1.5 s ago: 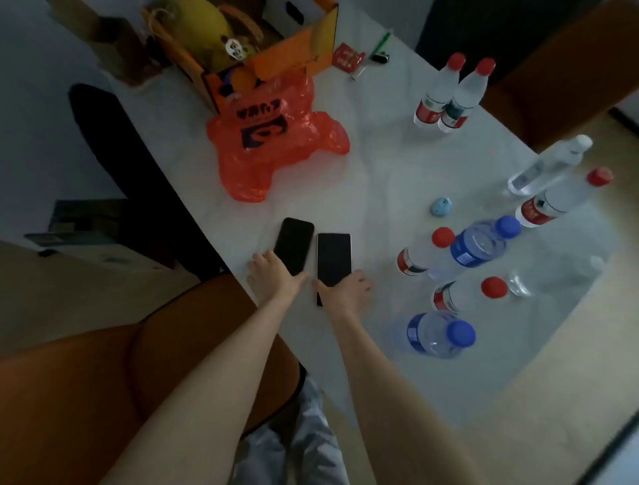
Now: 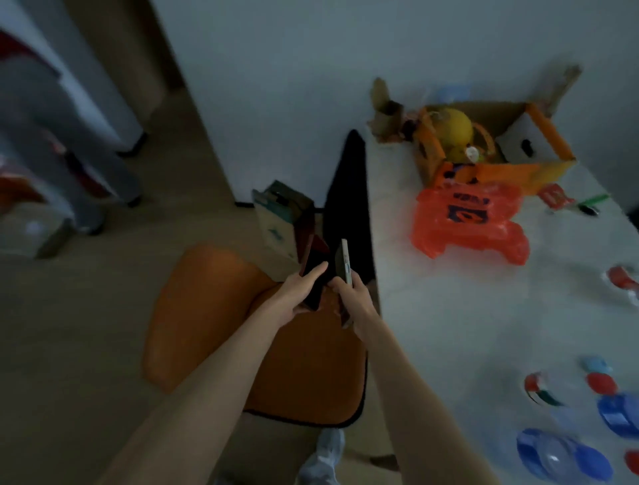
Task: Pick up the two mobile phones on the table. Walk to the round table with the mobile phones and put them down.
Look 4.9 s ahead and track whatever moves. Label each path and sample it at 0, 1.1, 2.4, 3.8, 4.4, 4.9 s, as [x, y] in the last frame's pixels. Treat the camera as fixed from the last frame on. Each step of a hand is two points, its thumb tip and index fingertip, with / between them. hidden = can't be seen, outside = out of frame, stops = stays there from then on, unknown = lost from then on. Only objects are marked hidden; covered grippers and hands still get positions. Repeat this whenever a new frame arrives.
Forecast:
black phone with dark red case: [313, 270] outside outside outside outside outside
black phone with silver frame: [343, 275] outside outside outside outside outside
left hand: [329, 262]/[319, 277] outside outside outside outside outside
right hand: [330, 281]/[338, 268] outside outside outside outside outside

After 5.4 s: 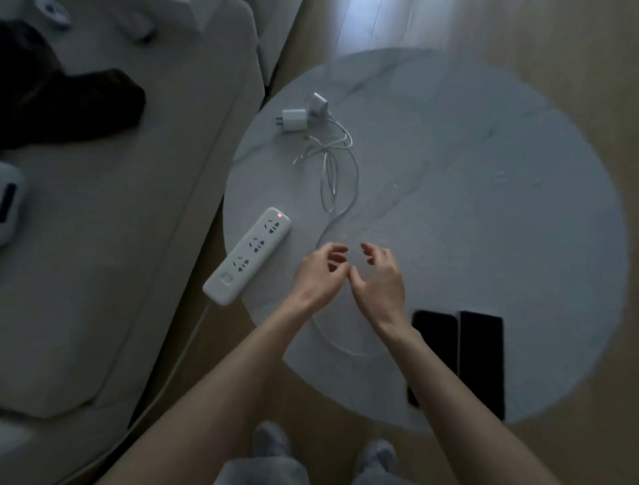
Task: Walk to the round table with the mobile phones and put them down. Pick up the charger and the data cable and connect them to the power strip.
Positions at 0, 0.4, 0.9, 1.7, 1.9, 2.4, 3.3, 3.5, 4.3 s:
small white charger with cable: [318, 105] [318, 105] [324, 127] [325, 121] [321, 113] [275, 167] [270, 190] [272, 198] [269, 216]
larger white charger with cable: [294, 120] [294, 120] [298, 131] [298, 142] [294, 146] [293, 151] [291, 161] stops
left hand: [348, 264]/[346, 251] [299, 197]/[295, 182] [290, 177]/[310, 163] [292, 189]/[308, 187] [290, 182]/[304, 180] [274, 191]/[279, 173] [277, 209]/[271, 200] [282, 220]/[274, 209] [257, 214]/[268, 214]
right hand: [350, 265]/[363, 244] [315, 133]/[318, 122] [319, 185]/[317, 187] [315, 134]/[330, 131] [311, 134]/[324, 121] [274, 194]/[260, 171] [250, 200]/[272, 196] [259, 206]/[272, 203] [253, 232]/[263, 213]

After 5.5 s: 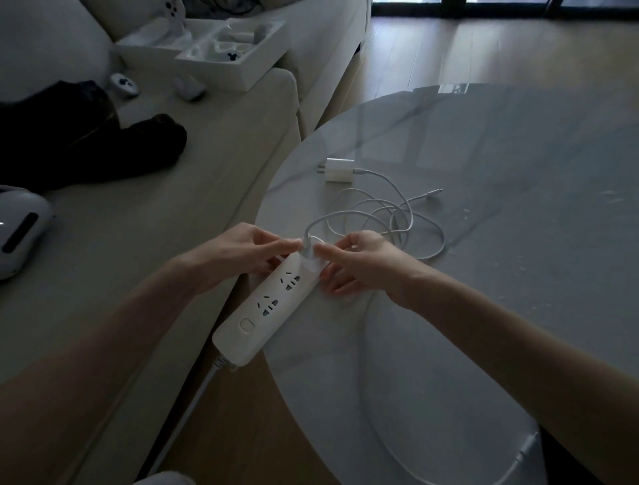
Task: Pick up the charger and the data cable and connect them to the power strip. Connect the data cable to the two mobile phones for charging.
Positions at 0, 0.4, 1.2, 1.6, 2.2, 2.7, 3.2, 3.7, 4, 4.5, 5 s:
larger white charger with cable: [338, 170] [338, 170] [318, 146] [258, 271] [283, 265] [287, 271] [286, 275] [298, 267] [295, 271] [312, 279] [343, 294]
left hand: [302, 242]/[305, 255] [305, 245]/[309, 249] [306, 242]/[314, 243] [244, 241]/[254, 241] [297, 287]/[290, 272] [304, 279]/[279, 282] [303, 287]/[280, 290] [304, 289]/[276, 290] [320, 284]/[302, 241] [338, 262]/[314, 205] [536, 222]/[519, 161]
right hand: [312, 243]/[321, 268] [350, 146]/[363, 179] [324, 165]/[337, 136] [273, 249]/[234, 244] [300, 245]/[275, 256] [280, 256]/[294, 258] [300, 271]/[284, 269] [291, 277]/[274, 225] [379, 178]/[386, 188] [387, 179]/[395, 187] [525, 127]/[527, 132]

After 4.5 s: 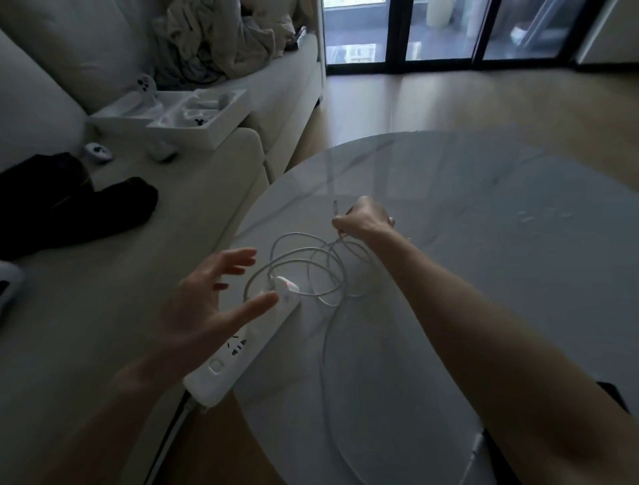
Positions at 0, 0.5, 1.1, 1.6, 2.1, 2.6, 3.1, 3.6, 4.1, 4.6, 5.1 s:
larger white charger with cable: [259, 313] [268, 318] [291, 328] [311, 353] [279, 330] [276, 329] [273, 328] [274, 332] [266, 325] [263, 319] [263, 319]
left hand: [283, 296]/[263, 250] [432, 247]/[416, 201] [482, 280]/[452, 312] [545, 442]/[517, 396] outside/[607, 443] outside/[576, 399] outside/[574, 405] outside/[565, 404] outside/[567, 418] outside/[432, 457] outside
right hand: [335, 219]/[345, 225] [425, 172]/[428, 176] [581, 238]/[585, 237] outside outside outside outside outside outside outside outside

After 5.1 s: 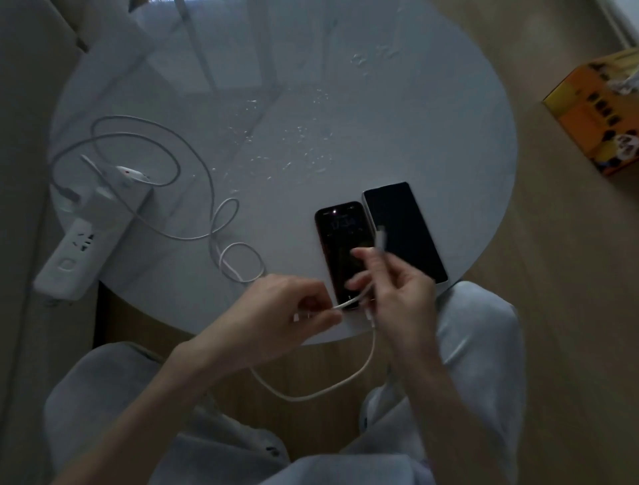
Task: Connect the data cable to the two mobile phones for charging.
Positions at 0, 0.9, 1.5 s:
black phone with silver frame: [405, 232] [408, 245] [403, 236]
small white charger with cable: [113, 180] [124, 184] [126, 182]
left hand: [341, 314]/[332, 313] [431, 178]/[409, 163] [399, 148]/[399, 171]
right hand: [372, 250]/[353, 253] [433, 307]/[429, 312] [428, 301]/[431, 310]

